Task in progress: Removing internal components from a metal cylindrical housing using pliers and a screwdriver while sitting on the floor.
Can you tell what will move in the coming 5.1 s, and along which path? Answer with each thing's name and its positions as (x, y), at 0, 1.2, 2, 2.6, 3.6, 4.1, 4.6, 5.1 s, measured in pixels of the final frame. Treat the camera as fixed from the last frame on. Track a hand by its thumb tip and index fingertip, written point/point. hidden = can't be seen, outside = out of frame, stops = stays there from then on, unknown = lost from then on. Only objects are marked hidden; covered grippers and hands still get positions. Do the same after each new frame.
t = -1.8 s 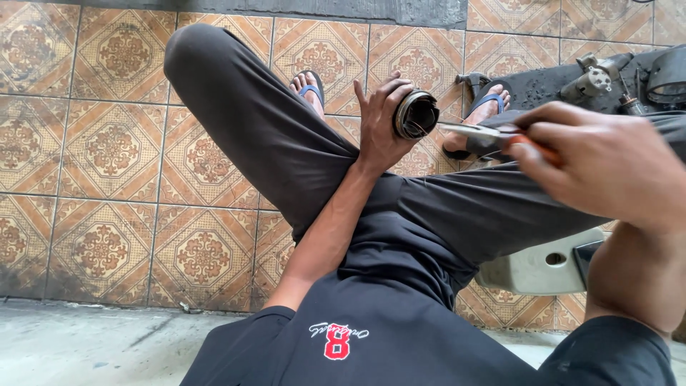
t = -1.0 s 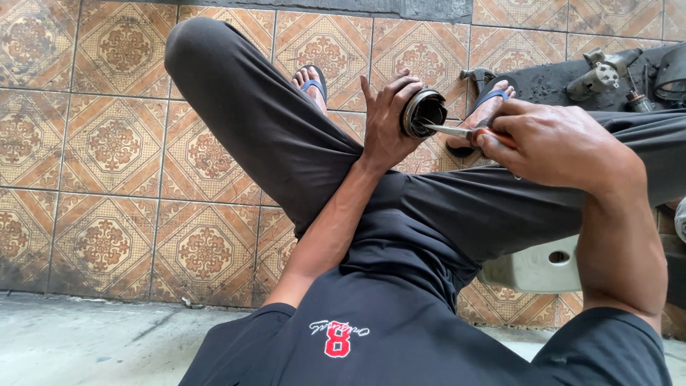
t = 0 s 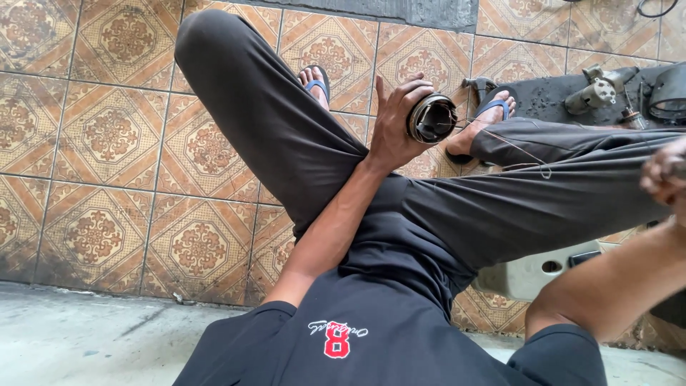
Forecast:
metal cylindrical housing: (432, 118) (399, 98) (417, 103) (409, 108) (376, 99) stops
orange-handled needle-nose pliers: hidden (430, 156) (443, 133) (461, 148) (435, 177) (415, 156) stops
left hand: (446, 132)/(432, 91) (428, 112)/(385, 78) (440, 122)/(407, 80) (434, 123)/(399, 84) (351, 85)/(392, 83) (354, 84)/(393, 84) (350, 85)/(387, 83) (349, 86)/(387, 85)

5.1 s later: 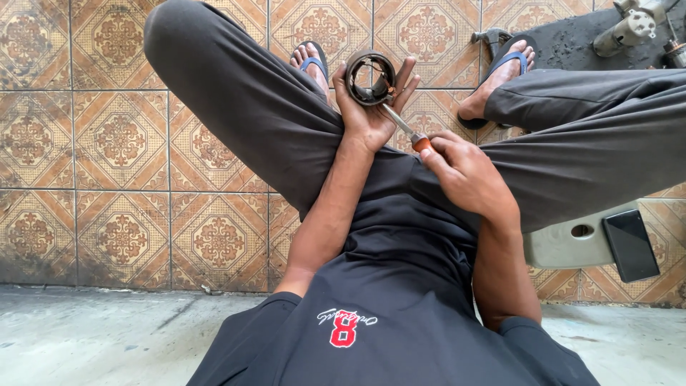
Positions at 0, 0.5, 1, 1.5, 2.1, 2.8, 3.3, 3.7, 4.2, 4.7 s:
metal cylindrical housing: (371, 79) (380, 79) (388, 82) (404, 95) (412, 95) (415, 99) (413, 103) stops
orange-handled needle-nose pliers: (417, 139) (415, 124) (501, 156) (469, 218) (548, 167) (470, 143) (450, 112) (455, 111) (462, 121) (447, 106)
left hand: (342, 66)/(382, 59) (355, 65)/(391, 60) (420, 93)/(374, 59) (425, 95)/(390, 85) (428, 98)/(408, 82) (429, 104)/(411, 85) (430, 107)/(413, 92) (430, 107)/(407, 89) (432, 112)/(405, 101) (427, 112)/(413, 88)
right hand: (426, 154)/(423, 156) (423, 139)/(439, 140) (514, 171)/(497, 170) (489, 242)/(482, 233) (583, 212)/(581, 190) (480, 162)/(516, 147) (453, 129)/(488, 119) (460, 121)/(500, 126) (467, 136)/(505, 114) (454, 125)/(490, 118)

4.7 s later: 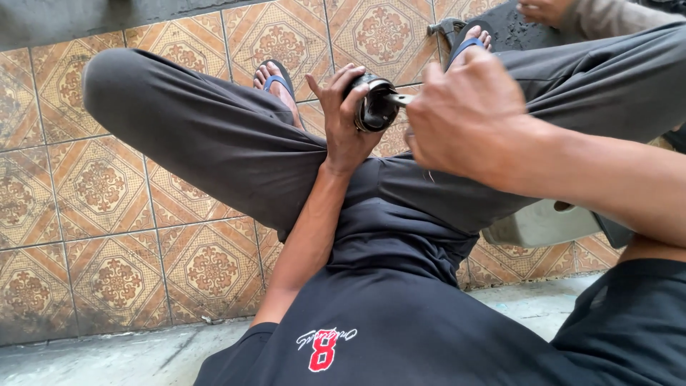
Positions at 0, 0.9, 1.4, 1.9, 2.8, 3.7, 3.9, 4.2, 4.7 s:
metal cylindrical housing: (373, 103) (330, 84) (342, 85) (343, 87) (338, 92) (381, 20) (388, 14) (390, 6) (400, 6)
orange-handled needle-nose pliers: (405, 102) (416, 151) (386, 130) (381, 134) (375, 134) (470, 54) (436, 12) outside outside
left hand: (393, 109)/(371, 88) (298, 76)/(346, 63) (317, 80)/(353, 58) (323, 85)/(347, 58) (311, 84)/(356, 66) (411, 39)/outside (412, 38)/outside (418, 24)/outside (424, 26)/outside
right hand: (415, 120)/(449, 107) (438, 157)/(412, 157) (402, 148)/(394, 132) (391, 147)/(388, 141) (385, 138)/(383, 151) (466, 69)/(476, 54) (438, 29)/(449, 14) outside outside

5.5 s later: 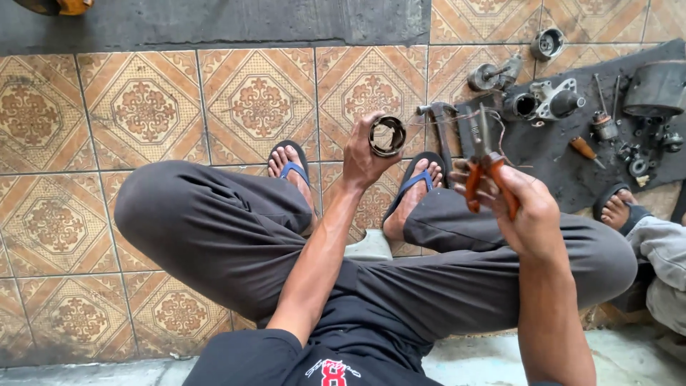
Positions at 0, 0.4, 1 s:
metal cylindrical housing: (387, 136) (364, 119) (366, 118)
orange-handled needle-nose pliers: (486, 161) (455, 189) (424, 139)
left hand: (405, 148)/(381, 113) (390, 127)/(356, 101) (388, 120)/(355, 103)
right hand: (504, 171)/(478, 172) (458, 195)/(465, 205) (418, 146)/(427, 154)

